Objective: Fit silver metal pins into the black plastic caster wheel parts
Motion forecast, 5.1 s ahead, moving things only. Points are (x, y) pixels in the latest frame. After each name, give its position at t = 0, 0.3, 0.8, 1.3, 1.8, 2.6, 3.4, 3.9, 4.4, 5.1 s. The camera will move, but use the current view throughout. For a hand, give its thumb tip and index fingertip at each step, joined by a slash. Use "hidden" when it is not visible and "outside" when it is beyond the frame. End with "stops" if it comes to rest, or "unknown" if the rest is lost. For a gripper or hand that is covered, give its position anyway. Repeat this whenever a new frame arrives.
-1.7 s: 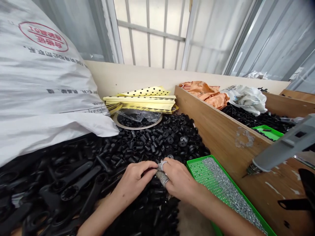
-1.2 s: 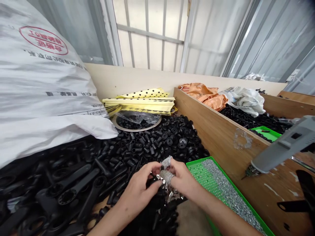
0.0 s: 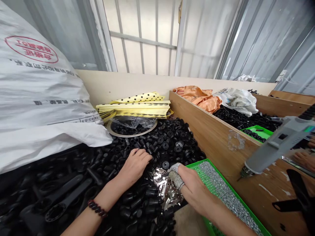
black plastic cylindrical part: hidden (157, 177) (158, 196) (157, 212) (153, 228) hidden hidden hidden hidden hidden
left hand: (147, 160)/(152, 161) (155, 176)/(160, 172) (158, 198)/(163, 191) (155, 215)/(163, 210) (152, 233)/(159, 223) (137, 183)/(142, 187) (139, 176)/(140, 180) (142, 180)/(145, 181) (122, 171)/(124, 171) (129, 175)/(136, 171)
right hand: (177, 176)/(178, 183) (180, 180)/(181, 191) (178, 205)/(170, 214) (177, 225)/(165, 218) outside (161, 181)/(158, 184) (164, 183)/(159, 183) (163, 184)/(156, 186) (167, 184)/(162, 186) (166, 187)/(161, 191)

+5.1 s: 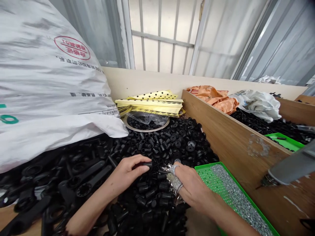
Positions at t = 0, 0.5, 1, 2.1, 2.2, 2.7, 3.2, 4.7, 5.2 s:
black plastic cylindrical part: (147, 165) (167, 208) (172, 224) (163, 223) (167, 203) hidden hidden hidden hidden
left hand: (146, 166)/(151, 163) (167, 209)/(174, 210) outside/(177, 228) (160, 223)/(167, 206) (146, 183)/(148, 178) (141, 174)/(146, 177) (140, 170)/(146, 172) (141, 175)/(145, 176) (140, 176)/(147, 175)
right hand: (181, 183)/(177, 185) (182, 223)/(174, 217) outside (176, 226)/outside (183, 215)/(176, 221) (176, 211)/(167, 208) (181, 194)/(171, 194) (183, 192)/(173, 191) (178, 186)/(170, 188)

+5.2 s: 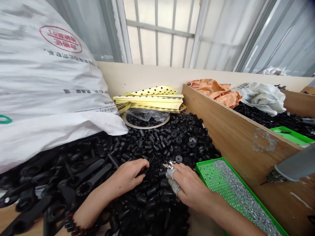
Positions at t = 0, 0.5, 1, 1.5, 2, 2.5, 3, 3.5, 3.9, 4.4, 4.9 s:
thin metal pin: hidden hidden hidden hidden hidden hidden (171, 152) (174, 151) (173, 155) (169, 158) (166, 164)
left hand: (141, 174)/(147, 172) (157, 157)/(159, 159) (153, 158)/(158, 158) (162, 160)/(164, 163) (170, 168)/(171, 173) (181, 181)/(184, 189) (171, 147)/(171, 149) (161, 156)/(163, 159) (160, 152)/(159, 158) (162, 156)/(163, 157) (160, 162)/(163, 160)
right hand: (179, 183)/(172, 184) (186, 182)/(180, 182) (175, 167)/(172, 166) (173, 162)/(169, 163) (181, 150)/(179, 154) (192, 157)/(191, 162) (184, 162)/(180, 164) (189, 162)/(186, 162) (186, 162)/(186, 165) (181, 161)/(183, 165) (179, 166)/(181, 172)

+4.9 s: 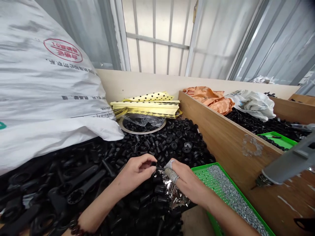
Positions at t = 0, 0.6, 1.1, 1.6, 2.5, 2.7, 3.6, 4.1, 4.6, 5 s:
black plastic cylindrical part: (154, 165) (158, 233) (154, 233) outside (153, 219) hidden hidden hidden hidden hidden
thin metal pin: hidden hidden hidden hidden hidden hidden (150, 170) (155, 165) (156, 165) (157, 166)
left hand: (154, 167)/(157, 166) outside/(166, 227) outside/(157, 226) outside/(163, 233) (150, 224)/(160, 215) (142, 195)/(147, 183) (146, 172)/(148, 175) (154, 168)/(157, 165) (146, 160)/(152, 158) (142, 152)/(149, 154)
right hand: (173, 172)/(174, 178) (180, 220)/(174, 232) outside outside (173, 226)/(160, 228) (169, 205)/(162, 208) (163, 179)/(156, 179) (160, 162)/(157, 169) (165, 168)/(166, 174) (165, 166)/(166, 175)

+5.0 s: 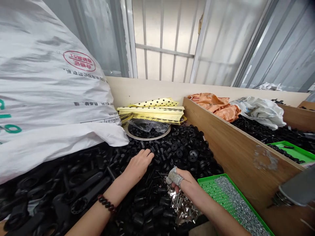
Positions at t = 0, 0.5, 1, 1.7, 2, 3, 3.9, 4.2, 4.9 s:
black plastic cylindrical part: hidden (156, 170) (167, 190) (170, 211) (161, 223) hidden hidden hidden hidden
left hand: (147, 160)/(155, 162) (151, 166)/(156, 163) (166, 190)/(170, 185) (164, 219)/(177, 210) (161, 228)/(171, 215) (148, 201)/(154, 200) (155, 173)/(156, 172) (152, 181)/(160, 176) (151, 160)/(157, 163)
right hand: (171, 176)/(173, 186) (179, 176)/(181, 188) (183, 199)/(176, 206) (178, 214)/(175, 222) outside (171, 186)/(166, 187) (173, 175)/(168, 177) (170, 179)/(164, 179) (182, 182)/(177, 185)

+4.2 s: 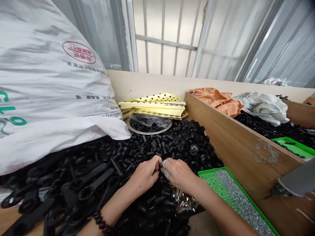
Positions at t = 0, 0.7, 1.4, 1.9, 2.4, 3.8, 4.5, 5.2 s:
black plastic cylindrical part: hidden hidden (163, 163) (168, 183) (168, 204) (170, 235) outside outside
left hand: (153, 172)/(161, 168) (152, 153)/(158, 155) (161, 159)/(164, 155) (169, 182)/(170, 181) (166, 208)/(173, 206) (169, 231)/(171, 231) outside outside
right hand: (171, 170)/(165, 170) (182, 174)/(177, 176) (186, 178)/(181, 180) (183, 191)/(178, 197) (183, 212)/(177, 219) outside outside outside/(167, 230)

